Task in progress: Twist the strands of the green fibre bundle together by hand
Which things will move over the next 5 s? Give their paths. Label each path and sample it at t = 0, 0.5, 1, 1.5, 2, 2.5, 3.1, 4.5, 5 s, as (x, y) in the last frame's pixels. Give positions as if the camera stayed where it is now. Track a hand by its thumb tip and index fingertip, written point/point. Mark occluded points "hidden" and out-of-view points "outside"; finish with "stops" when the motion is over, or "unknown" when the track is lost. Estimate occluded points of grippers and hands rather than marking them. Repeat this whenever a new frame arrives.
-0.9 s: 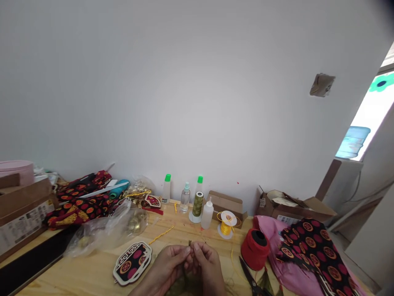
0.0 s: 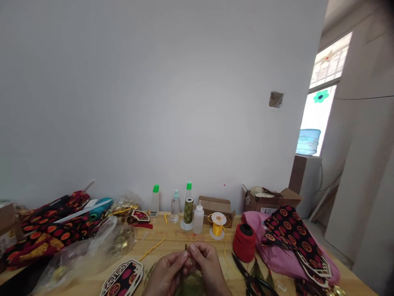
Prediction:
left hand: (188, 253)/(188, 270) (186, 251)/(189, 262) (189, 253)/(190, 266) (190, 255)/(191, 267) (192, 256)/(192, 267) (193, 256)/(193, 271) (188, 252)/(190, 263) (189, 254)/(191, 266) (191, 256)/(193, 267)
right hand: (191, 245)/(188, 256) (193, 245)/(193, 241) (188, 250)/(189, 246) (189, 253)/(189, 251) (191, 252)/(191, 253) (194, 250)/(195, 250) (192, 245)/(192, 249) (190, 247)/(191, 253) (190, 249)/(192, 256)

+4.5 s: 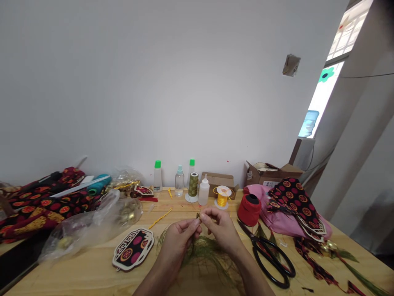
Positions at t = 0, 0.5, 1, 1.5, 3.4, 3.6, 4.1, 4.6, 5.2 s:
green fibre bundle: (196, 225) (198, 227) (192, 231) (198, 228) (206, 221) (202, 223) (186, 222) (147, 222) (179, 235)
left hand: (200, 220)/(202, 230) (201, 222)/(204, 231) (196, 216)/(200, 223) (201, 221)/(203, 234) (209, 217)/(212, 232) (205, 221)/(204, 235) (184, 208)/(184, 207) (146, 197)/(138, 193) (186, 230)/(182, 230)
right hand: (201, 214)/(200, 219) (201, 216)/(202, 222) (202, 216)/(200, 220) (202, 216)/(202, 222) (207, 213)/(209, 223) (203, 216)/(203, 223) (188, 230)/(181, 241) (220, 207)/(215, 209) (219, 236)/(216, 235)

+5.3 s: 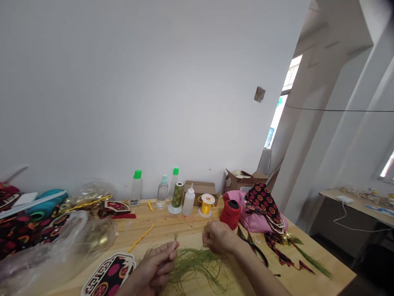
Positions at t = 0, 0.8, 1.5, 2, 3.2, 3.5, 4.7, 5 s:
green fibre bundle: (173, 251) (175, 247) (159, 240) (149, 243) (172, 247) (180, 247) (183, 243) (184, 248)
left hand: (179, 249)/(174, 251) (179, 236)/(179, 238) (164, 228)/(170, 231) (152, 223)/(152, 222) (178, 233)/(182, 233) (185, 235)/(187, 240) (186, 238)/(181, 255) (187, 240)/(183, 259)
right hand: (209, 244)/(206, 248) (184, 238)/(187, 239) (182, 273)/(183, 254) (195, 265)/(192, 269) (189, 239)/(189, 242) (182, 237)/(180, 237) (185, 237)/(184, 246) (185, 236)/(183, 249)

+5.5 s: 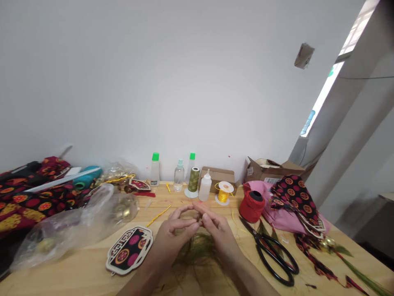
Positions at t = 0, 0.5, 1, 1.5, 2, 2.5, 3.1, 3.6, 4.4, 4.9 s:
green fibre bundle: (197, 225) (177, 228) (145, 228) (155, 231) (164, 232) (177, 225) (186, 233) (184, 234) (193, 230) (192, 230)
left hand: (198, 224)/(203, 227) (170, 209)/(170, 205) (141, 198)/(135, 197) (158, 205)/(153, 202) (168, 208)/(165, 213) (183, 213)/(183, 217) (191, 221)/(199, 219) (188, 219)/(195, 222) (195, 226)/(198, 238) (194, 225)/(190, 240)
right hand: (203, 215)/(193, 206) (182, 250)/(177, 273) (209, 228)/(208, 230) (208, 250)/(207, 246) (187, 291)/outside (189, 224)/(193, 231) (195, 221)/(194, 227) (193, 228)/(188, 225) (196, 220)/(194, 229) (194, 227)/(192, 239)

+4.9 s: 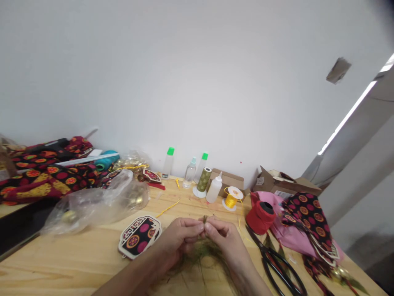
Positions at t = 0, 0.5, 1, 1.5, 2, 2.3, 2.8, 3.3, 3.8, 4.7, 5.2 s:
green fibre bundle: (204, 228) (207, 236) (198, 227) (191, 228) (177, 227) (177, 227) (180, 231) (182, 232) (186, 235) (190, 234) (194, 243)
left hand: (206, 224)/(200, 238) (211, 233)/(204, 250) (206, 219)/(207, 220) (189, 208)/(190, 206) (179, 203)/(178, 199) (180, 204)/(180, 201) (184, 206)/(185, 207) (187, 207)/(187, 208) (196, 218)/(195, 219) (196, 216)/(196, 220) (200, 234)/(198, 244)
right hand: (206, 225)/(202, 237) (207, 230)/(206, 238) (207, 219)/(196, 213) (194, 243)/(191, 264) outside (248, 253)/(241, 254) (232, 232)/(229, 238) (220, 215)/(222, 220) (220, 230)/(224, 227) (208, 289)/(211, 276) (211, 227)/(206, 237)

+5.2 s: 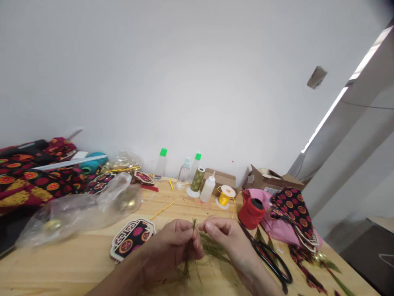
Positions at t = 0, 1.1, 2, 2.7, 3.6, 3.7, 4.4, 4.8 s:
green fibre bundle: (190, 243) (192, 237) (196, 239) (194, 234) (158, 218) (156, 218) (155, 217) (174, 226)
left hand: (196, 233)/(194, 243) (199, 220)/(203, 226) (203, 229)/(202, 240) (202, 219)/(204, 222) (153, 190)/(146, 187) (152, 190)/(146, 186) (153, 194)/(147, 187) (174, 210)/(175, 202)
right hand: (206, 226)/(202, 235) (203, 217)/(200, 222) (203, 222)/(197, 229) (206, 217)/(193, 215) (196, 241)/(194, 223) (198, 231)/(196, 218) (219, 247)/(212, 223) (257, 287)/(247, 272)

